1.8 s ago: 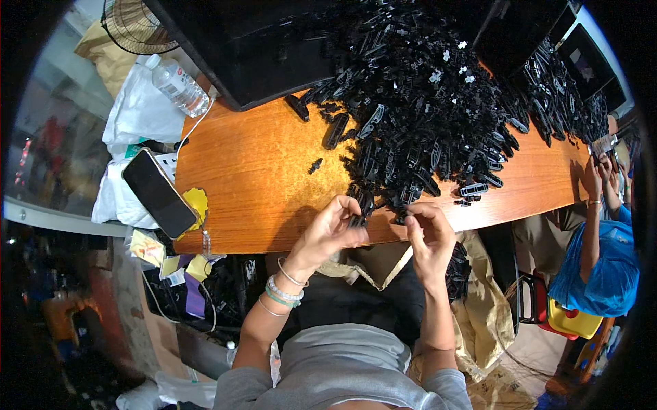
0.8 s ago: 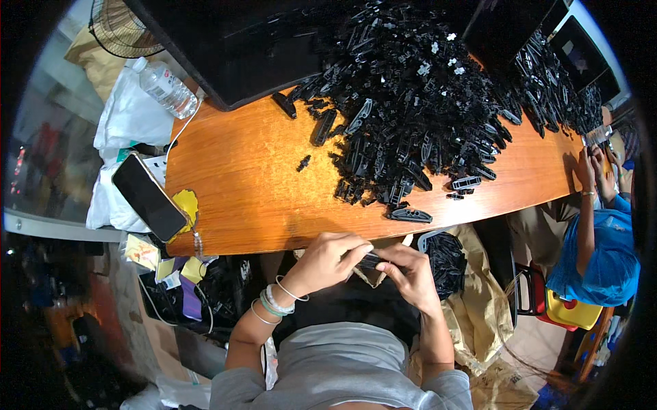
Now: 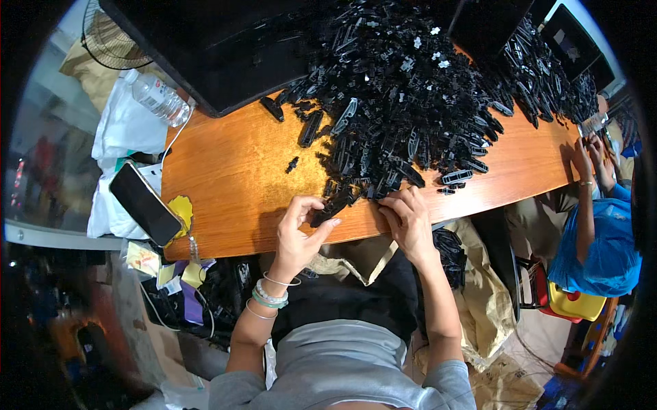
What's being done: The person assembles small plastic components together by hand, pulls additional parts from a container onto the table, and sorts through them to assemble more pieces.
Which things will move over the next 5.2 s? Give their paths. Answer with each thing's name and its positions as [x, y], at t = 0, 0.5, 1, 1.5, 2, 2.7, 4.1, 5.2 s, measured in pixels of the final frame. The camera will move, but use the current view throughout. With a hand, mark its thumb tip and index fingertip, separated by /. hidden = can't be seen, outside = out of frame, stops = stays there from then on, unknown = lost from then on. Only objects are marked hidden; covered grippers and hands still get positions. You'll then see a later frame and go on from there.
black plastic housing: [327, 213] [329, 233] [354, 243] [338, 248] [365, 254] hidden hidden hidden
black plastic housing: hidden [427, 188] [427, 188] [427, 188] [427, 188] [427, 188] [369, 225] [350, 245]
small black plastic insert: hidden hidden hidden hidden hidden hidden [416, 216] [364, 245]
brown paper bag: [354, 261] [354, 261] [354, 261] [354, 261] [330, 265] [344, 269] [339, 275] [339, 275]
left hand: [334, 221]/[320, 206] [330, 242]/[325, 225] [343, 252]/[338, 225] [344, 256]/[338, 239] [307, 260]/[310, 257] [316, 279]/[311, 262] [369, 232]/[368, 214] [356, 253]/[354, 236]
right hand: [383, 212]/[382, 202] [409, 214]/[412, 210] [363, 240]/[366, 234] [364, 249]/[364, 247] [380, 264]/[378, 251] [350, 296]/[341, 290] [422, 218]/[421, 203] [369, 246]/[371, 239]

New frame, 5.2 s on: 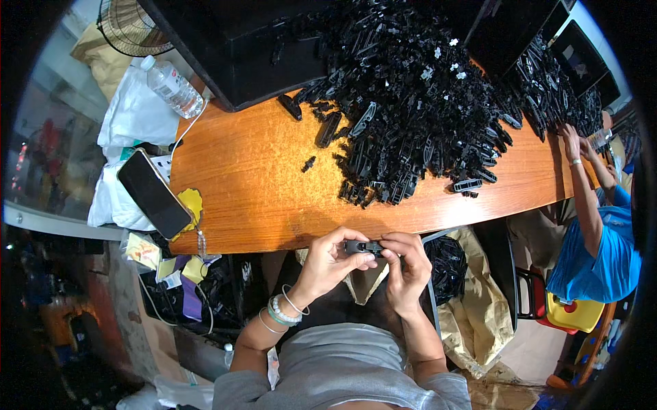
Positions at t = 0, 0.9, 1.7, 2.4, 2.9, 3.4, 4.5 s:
black plastic housing: hidden [357, 168] [332, 220] [342, 240] hidden hidden hidden
black plastic housing: hidden hidden [355, 154] [355, 154] [357, 153] [323, 158] [332, 234]
left hand: [369, 256]/[367, 238] [364, 168]/[353, 155] [327, 228]/[324, 213] [343, 246]/[343, 233] [356, 161]/[348, 154] [328, 166]/[317, 158] [340, 240]/[338, 223]
right hand: [381, 249]/[383, 242] [370, 211]/[369, 199] [370, 225]/[364, 218] [355, 248]/[358, 233] [369, 227]/[361, 215] [356, 211]/[350, 202] [357, 231]/[357, 226]

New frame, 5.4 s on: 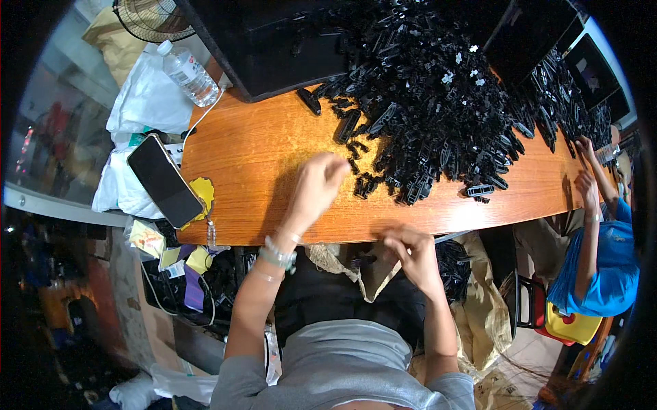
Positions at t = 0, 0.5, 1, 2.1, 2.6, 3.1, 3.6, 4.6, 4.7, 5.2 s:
black plastic housing: [347, 126] [346, 128] [347, 192] hidden hidden hidden hidden hidden hidden hidden
black plastic housing: hidden hidden hidden hidden [308, 129] [346, 214] [357, 237] hidden hidden hidden
black plastic housing: [309, 100] [309, 100] [309, 100] [309, 100] [309, 100] [309, 100] [309, 100] [349, 169] [354, 183] [357, 226]
small black plastic insert: hidden hidden hidden hidden hidden hidden [373, 214] [383, 211] [383, 210] [369, 228]
left hand: [350, 170]/[346, 169] [352, 138]/[340, 118] [352, 209]/[339, 189] [312, 137]/[314, 121] [305, 137]/[296, 130] [348, 220]/[347, 203] [355, 244]/[353, 234] [351, 171]/[340, 159] [358, 192]/[349, 182] [363, 238]/[359, 213]
right hand: [388, 240]/[383, 232] [380, 193]/[380, 187] [379, 212]/[379, 203] [375, 233]/[377, 227] [368, 177]/[370, 174] [367, 215]/[367, 207] [366, 245]/[367, 230] [385, 221]/[391, 217] [386, 220]/[391, 217] [375, 229]/[373, 220]

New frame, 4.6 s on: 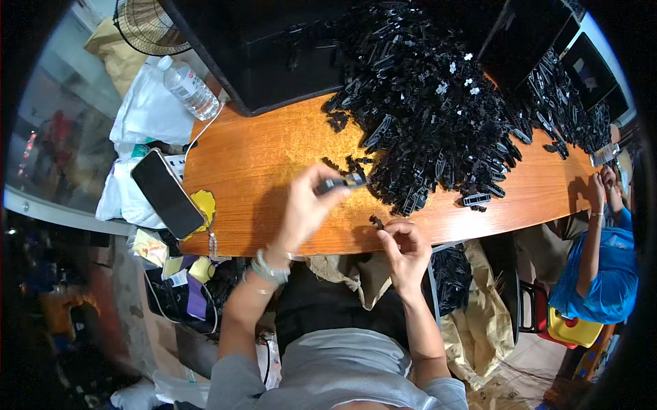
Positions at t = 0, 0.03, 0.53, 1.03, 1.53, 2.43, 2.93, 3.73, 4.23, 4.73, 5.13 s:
black plastic housing: [340, 183] [344, 197] [345, 241] [338, 247] [375, 269] hidden hidden hidden hidden hidden hidden
black plastic housing: hidden hidden hidden hidden hidden [354, 184] [353, 210] [348, 224] [368, 247] hidden hidden
small black plastic insert: [377, 222] [376, 221] [362, 240] hidden hidden hidden hidden hidden hidden hidden hidden
small black plastic insert: hidden hidden hidden hidden hidden [382, 201] [369, 208] hidden hidden hidden hidden
left hand: [344, 183]/[333, 173] [352, 204]/[342, 195] [357, 250]/[352, 225] [351, 249]/[350, 236] [364, 246]/[365, 241] [347, 190]/[350, 179] [354, 222]/[349, 201] [356, 231]/[356, 217] [370, 242]/[372, 245] [372, 157]/[373, 157] [382, 171]/[374, 161]
right hand: [379, 232]/[384, 228] [379, 231]/[384, 228] [368, 241]/[366, 232] [366, 254]/[362, 240] [388, 275]/[382, 268] [385, 209]/[388, 207] [374, 218]/[375, 207] [373, 234]/[370, 223] [385, 252]/[384, 241] [387, 172]/[383, 157] [402, 198]/[406, 193]

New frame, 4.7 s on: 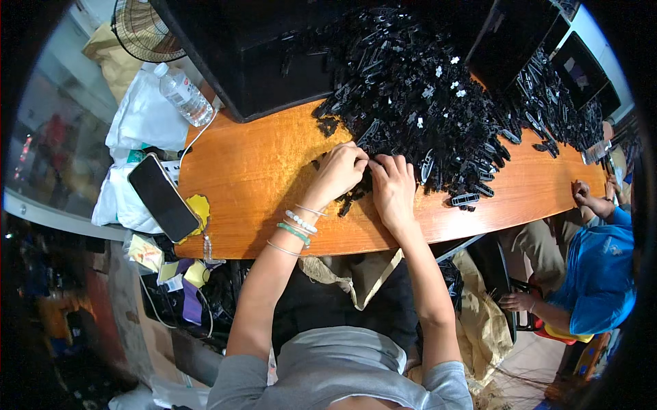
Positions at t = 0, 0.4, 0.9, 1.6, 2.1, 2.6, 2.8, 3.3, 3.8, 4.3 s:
black plastic housing: hidden [377, 171] [358, 215] [339, 235] [349, 249] hidden hidden hidden hidden hidden
black plastic housing: [368, 133] [368, 133] [368, 133] [368, 133] [368, 133] [368, 132] [360, 133] [344, 183] [331, 210] [368, 263]
small black plastic insert: hidden hidden [381, 217] [352, 237] hidden hidden hidden hidden hidden hidden
left hand: [363, 160]/[364, 160] [372, 174]/[365, 164] [355, 223]/[353, 208] [347, 245]/[345, 227] [348, 250]/[352, 242] [367, 142]/[360, 126] [359, 142]/[353, 130] [322, 186]/[327, 175] [337, 216]/[337, 205] [352, 182]/[354, 178]
right hand: [377, 175]/[373, 160] [392, 200]/[395, 195] [388, 227]/[392, 220] [363, 241]/[359, 233] [363, 255]/[363, 245] [384, 184]/[379, 176] [373, 160]/[369, 152] [378, 176]/[375, 168] [353, 214]/[353, 205] [368, 263]/[361, 255]

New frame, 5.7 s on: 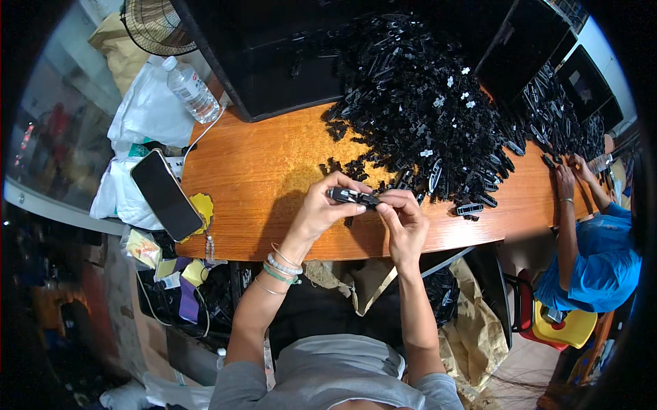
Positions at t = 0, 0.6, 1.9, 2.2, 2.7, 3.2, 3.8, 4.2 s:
black plastic housing: [351, 196] [365, 229] hidden hidden hidden hidden hidden hidden
black plastic housing: [401, 190] [401, 190] [371, 176] [343, 213] [357, 234] [362, 247] hidden hidden
left hand: [359, 207]/[358, 182] [366, 234]/[368, 229] [370, 187]/[363, 182] [345, 221]/[342, 208] [357, 242]/[359, 224] [361, 251]/[364, 241] [391, 220]/[386, 211] [405, 228]/[396, 220]
right hand: [378, 204]/[381, 201] [373, 236]/[371, 225] [412, 189]/[411, 187] [406, 191]/[404, 185] [376, 236]/[378, 226] [373, 254]/[376, 240] [429, 228]/[427, 220] [437, 199]/[439, 194]

